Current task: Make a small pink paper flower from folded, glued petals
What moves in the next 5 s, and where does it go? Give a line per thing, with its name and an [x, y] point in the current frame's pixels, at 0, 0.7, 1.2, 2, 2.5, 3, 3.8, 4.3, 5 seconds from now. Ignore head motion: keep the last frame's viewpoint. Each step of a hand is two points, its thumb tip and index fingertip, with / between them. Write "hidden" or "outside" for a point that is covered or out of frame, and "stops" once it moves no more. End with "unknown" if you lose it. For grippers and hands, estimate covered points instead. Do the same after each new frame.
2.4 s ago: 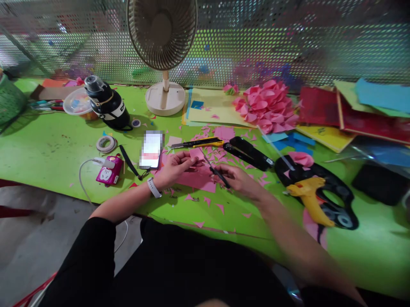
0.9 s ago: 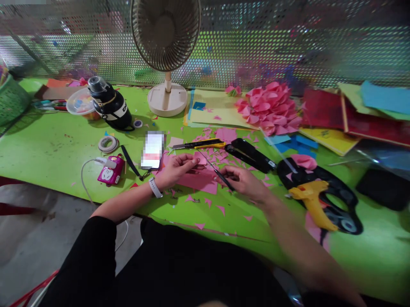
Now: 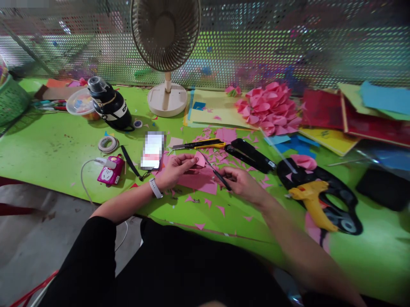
black-handled scissors: [218, 174] [218, 174] [220, 174] [225, 161] [227, 162] stops
pink paper petal: [200, 159] [199, 160] [199, 160] [197, 159] [199, 163] [207, 169] [202, 176] stops
small beige paper square: [176, 142] [176, 142] [176, 142] [176, 142] [176, 142] [176, 142] [176, 141] [177, 124] hidden
left hand: [197, 160]/[198, 161] [196, 159]/[197, 160] [196, 159]/[196, 158] [194, 153]/[193, 155] [194, 163]/[196, 158] [204, 173]/[204, 156] [171, 145]/[174, 136] [175, 128]/[177, 121] [210, 125]/[207, 124]
right hand: [212, 179]/[215, 181] [212, 180]/[216, 182] [213, 180]/[218, 182] [228, 170]/[233, 167] [232, 170]/[237, 166] [204, 180]/[202, 179] [201, 183]/[204, 186] [207, 180]/[205, 180] [211, 177]/[204, 177]

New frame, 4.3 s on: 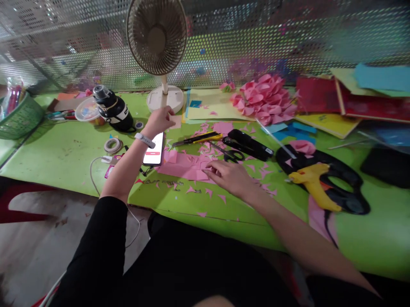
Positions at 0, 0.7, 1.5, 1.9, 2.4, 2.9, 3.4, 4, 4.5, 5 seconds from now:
pink paper petal: [222, 129] [222, 129] [226, 120] [235, 116] [233, 143] [224, 145] [225, 146] [228, 145] [226, 145] [223, 146]
small beige paper square: [175, 122] hidden hidden hidden [188, 131] stops
left hand: [174, 126]/[174, 119] [206, 121]/[204, 120] [220, 115]/[219, 119] [233, 113]/[220, 118] [231, 147]/[222, 148] [229, 154]/[222, 154] [228, 153]/[218, 156] [228, 151]/[215, 154] [227, 151]/[216, 153] [226, 154]/[217, 158]
right hand: [206, 170]/[205, 171] [209, 167]/[203, 168] [212, 165]/[208, 166] [242, 140]/[237, 131] [230, 152]/[228, 151] [227, 149]/[229, 152] [226, 150]/[229, 153] [236, 141]/[237, 153] [226, 150]/[228, 157] [225, 151]/[229, 158]

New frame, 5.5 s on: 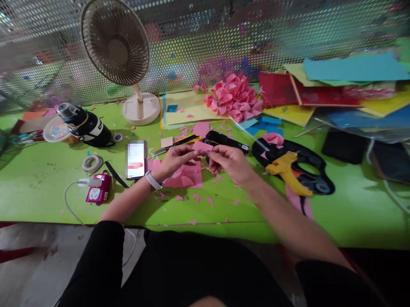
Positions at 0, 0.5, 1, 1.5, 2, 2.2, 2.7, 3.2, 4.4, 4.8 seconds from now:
pink paper petal: [202, 148] [199, 152] [201, 153] [203, 155] [203, 155] [203, 155] [203, 161] [201, 165] [182, 156] [183, 160]
left hand: [200, 154]/[198, 154] [199, 151]/[195, 153] [202, 157]/[201, 157] [204, 159]/[204, 158] [203, 158]/[204, 159] [203, 158]/[205, 160] [204, 163]/[204, 166] [207, 169]/[203, 172] [183, 157]/[181, 157] [183, 159]/[183, 160]
right hand: [206, 153]/[209, 159] [208, 160]/[206, 150] [206, 157]/[206, 156] [206, 155]/[207, 156] [205, 155]/[207, 157] [204, 156]/[207, 157] [204, 159]/[210, 167] [203, 159]/[209, 167] [223, 152]/[223, 152] [214, 163]/[217, 157]

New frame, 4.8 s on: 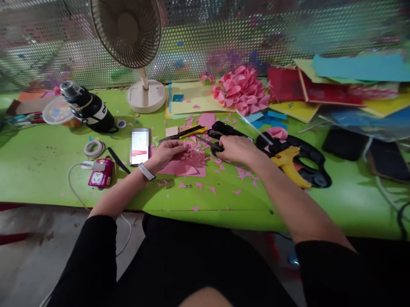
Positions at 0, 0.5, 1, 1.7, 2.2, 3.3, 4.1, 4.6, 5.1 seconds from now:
black-handled scissors: [213, 146] [208, 152] [204, 154] [203, 156] [202, 155] [205, 155] [206, 156] [215, 140] [217, 144]
left hand: [188, 146]/[188, 148] [188, 142]/[187, 145] [187, 139]/[185, 142] [189, 141]/[187, 145] [188, 141]/[186, 146] [186, 141]/[187, 145] [188, 144]/[188, 147] [181, 136]/[182, 141] [187, 146]/[185, 142]
right hand: [218, 154]/[221, 148] [207, 158]/[211, 153] [200, 166]/[207, 160] [199, 168]/[206, 162] [198, 166]/[208, 162] [199, 164]/[210, 163] [201, 165]/[211, 163] [213, 148]/[221, 147] [218, 151]/[223, 148]

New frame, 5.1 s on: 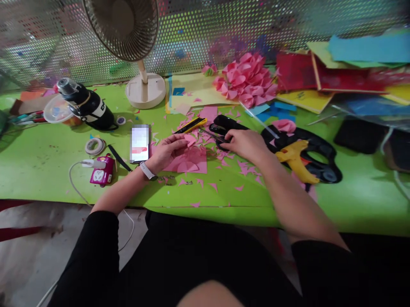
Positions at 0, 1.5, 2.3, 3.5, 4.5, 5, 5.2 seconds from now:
pink paper petal: [189, 141] [191, 159] [194, 167] [191, 164] stops
left hand: [187, 142]/[185, 138] [189, 166]/[189, 161] [193, 167]/[191, 170] [192, 168]/[194, 165] [191, 169]/[191, 165] stops
right hand: [220, 147]/[226, 144] [197, 168]/[199, 170] [197, 168]/[202, 170] [192, 162]/[198, 164] [192, 162]/[194, 155] [193, 163]/[192, 157] [193, 164]/[191, 157]

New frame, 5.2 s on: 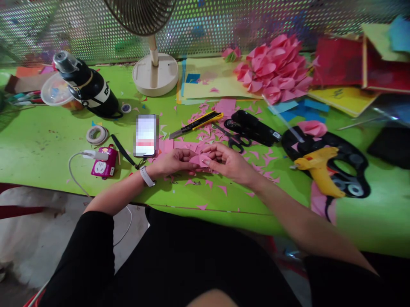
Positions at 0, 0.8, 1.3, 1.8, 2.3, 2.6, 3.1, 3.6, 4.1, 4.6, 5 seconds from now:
black stapler: [254, 128] [254, 128] [254, 128] [254, 128] [256, 125] [261, 115] [217, 162] [217, 158] [221, 159] [219, 158] [218, 158]
pink paper petal: [200, 160] [201, 158] [202, 158] [201, 156] [191, 148] [186, 141] [185, 138] [191, 146] [196, 154] stops
left hand: [200, 169]/[199, 163] [201, 160]/[195, 164] [200, 160]/[196, 164] [199, 159]/[193, 157] [189, 151]/[183, 149] [183, 143]/[178, 143] [182, 142]/[177, 142] unknown
right hand: [203, 163]/[201, 155] [204, 159]/[203, 152] [204, 159]/[202, 153] [205, 158]/[202, 150] [246, 129]/[247, 117] [258, 125]/[257, 113] [218, 167]/[212, 159] [220, 163]/[216, 155] [213, 156]/[212, 145] [186, 135]/[186, 118] [186, 137]/[187, 116]

